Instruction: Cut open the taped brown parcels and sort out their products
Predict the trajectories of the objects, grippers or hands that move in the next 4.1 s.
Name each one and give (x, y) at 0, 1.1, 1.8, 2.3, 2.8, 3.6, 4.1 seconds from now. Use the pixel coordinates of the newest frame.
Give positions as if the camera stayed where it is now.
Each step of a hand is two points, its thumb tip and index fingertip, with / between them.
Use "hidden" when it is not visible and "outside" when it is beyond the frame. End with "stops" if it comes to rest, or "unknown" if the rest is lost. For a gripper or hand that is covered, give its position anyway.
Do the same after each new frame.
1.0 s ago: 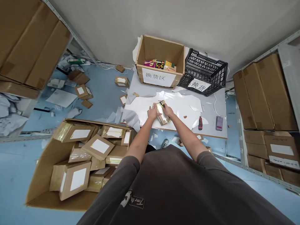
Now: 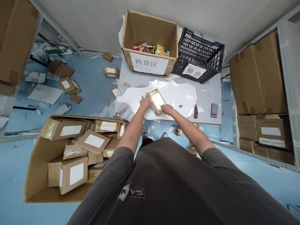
small taped brown cardboard parcel: (157, 102) (154, 102) (154, 103) (154, 103) (154, 104) (152, 106) (153, 106)
yellow and black utility knife: (163, 109) (168, 113) (168, 113) (169, 118) (168, 119) (170, 114) (172, 111)
left hand: (154, 103)/(150, 92) (156, 113)/(161, 107) (157, 113)/(162, 105) (157, 113)/(162, 104) (156, 112)/(161, 103) (159, 108)/(162, 104) (158, 109)/(162, 105)
right hand: (162, 113)/(163, 108) (168, 114)/(167, 114) (167, 112)/(167, 112) (166, 113)/(166, 115) (163, 115)/(166, 117) (168, 114)/(168, 114) (169, 112)/(168, 110)

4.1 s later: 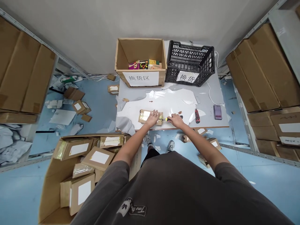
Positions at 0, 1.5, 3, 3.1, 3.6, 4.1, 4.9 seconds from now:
yellow and black utility knife: (171, 119) (172, 119) (161, 114) (161, 112) (165, 114) (165, 118) (168, 123)
left hand: (156, 119)/(160, 114) (156, 119)/(158, 114) (149, 125)/(153, 120) (151, 126)/(153, 120) (154, 124)/(155, 117) (155, 125)/(155, 115) (155, 125)/(156, 114)
right hand: (167, 121)/(167, 119) (169, 120)/(172, 121) (157, 117)/(160, 115) (156, 115)/(160, 113) (161, 113)/(163, 116) (163, 120)/(164, 120) (161, 123)/(165, 123)

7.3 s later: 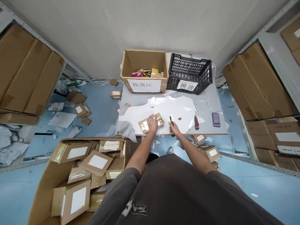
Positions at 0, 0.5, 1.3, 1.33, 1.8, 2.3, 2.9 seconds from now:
small taped brown cardboard parcel: (151, 123) (153, 123) (153, 120) (153, 120) (153, 118) (151, 119) (148, 118)
yellow and black utility knife: (172, 125) (165, 118) (165, 123) (164, 124) (163, 121) (166, 121) (158, 124)
left hand: (158, 119)/(157, 116) (154, 130)/(148, 121) (162, 130)/(151, 121) (161, 130)/(151, 121) (154, 126)/(146, 120) (148, 125)/(147, 124) (147, 126)/(143, 124)
right hand: (168, 121)/(169, 124) (160, 117)/(163, 117) (159, 122)/(161, 121) (159, 122)/(161, 121) (157, 121)/(159, 120) (159, 119)/(161, 120) (153, 120)/(155, 121)

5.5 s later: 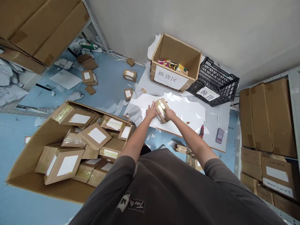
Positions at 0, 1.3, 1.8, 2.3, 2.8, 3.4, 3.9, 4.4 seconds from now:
yellow and black utility knife: hidden (177, 125) (176, 120) (179, 117) (178, 122) (183, 130) (181, 121) (180, 120)
left hand: (161, 113)/(157, 101) (163, 117)/(167, 111) (164, 122)/(167, 118) (171, 125)/(171, 117) (167, 122)/(172, 118) (169, 119)/(171, 114) stops
right hand: (163, 113)/(164, 110) (175, 124)/(174, 125) (173, 118)/(175, 118) (176, 115)/(178, 115) (176, 122)/(177, 125) (179, 125)/(179, 130) (177, 123)/(178, 121) (177, 121)/(177, 120)

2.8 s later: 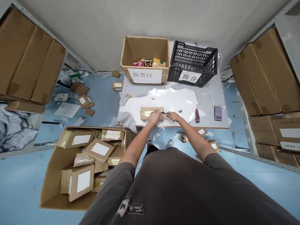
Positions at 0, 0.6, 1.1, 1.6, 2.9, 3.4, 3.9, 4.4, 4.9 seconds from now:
small taped brown cardboard parcel: (152, 114) (152, 114) (151, 113) (152, 114) (150, 113) (147, 111) (145, 112) stops
yellow and black utility knife: (168, 114) (175, 121) (171, 113) (169, 112) hidden (159, 107) (160, 110) (161, 114) (157, 111)
left hand: (157, 118)/(160, 112) (158, 115)/(159, 109) (158, 114)/(159, 110) (157, 115)/(160, 111) (146, 114)/(144, 109) (143, 118)/(145, 113) (151, 120)/(151, 112) (152, 120)/(151, 110) (150, 120)/(150, 109)

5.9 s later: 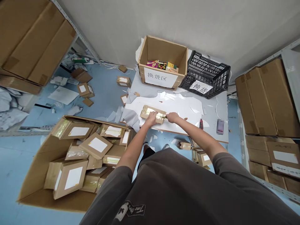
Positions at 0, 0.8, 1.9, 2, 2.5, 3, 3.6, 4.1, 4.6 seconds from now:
yellow and black utility knife: (166, 116) (170, 127) (174, 119) (173, 118) (177, 117) (181, 121) stops
left hand: (157, 123)/(158, 113) (156, 124)/(159, 118) (158, 116)/(161, 113) (158, 116)/(161, 113) (158, 116)/(161, 114) (161, 115)/(161, 111) (162, 113)/(158, 111) (140, 109)/(139, 105) (151, 125)/(149, 125)
right hand: (167, 121)/(166, 119) (163, 124)/(167, 125) (169, 120)/(169, 118) (169, 120)/(169, 118) (173, 119)/(173, 117) (185, 119)/(182, 121) unknown

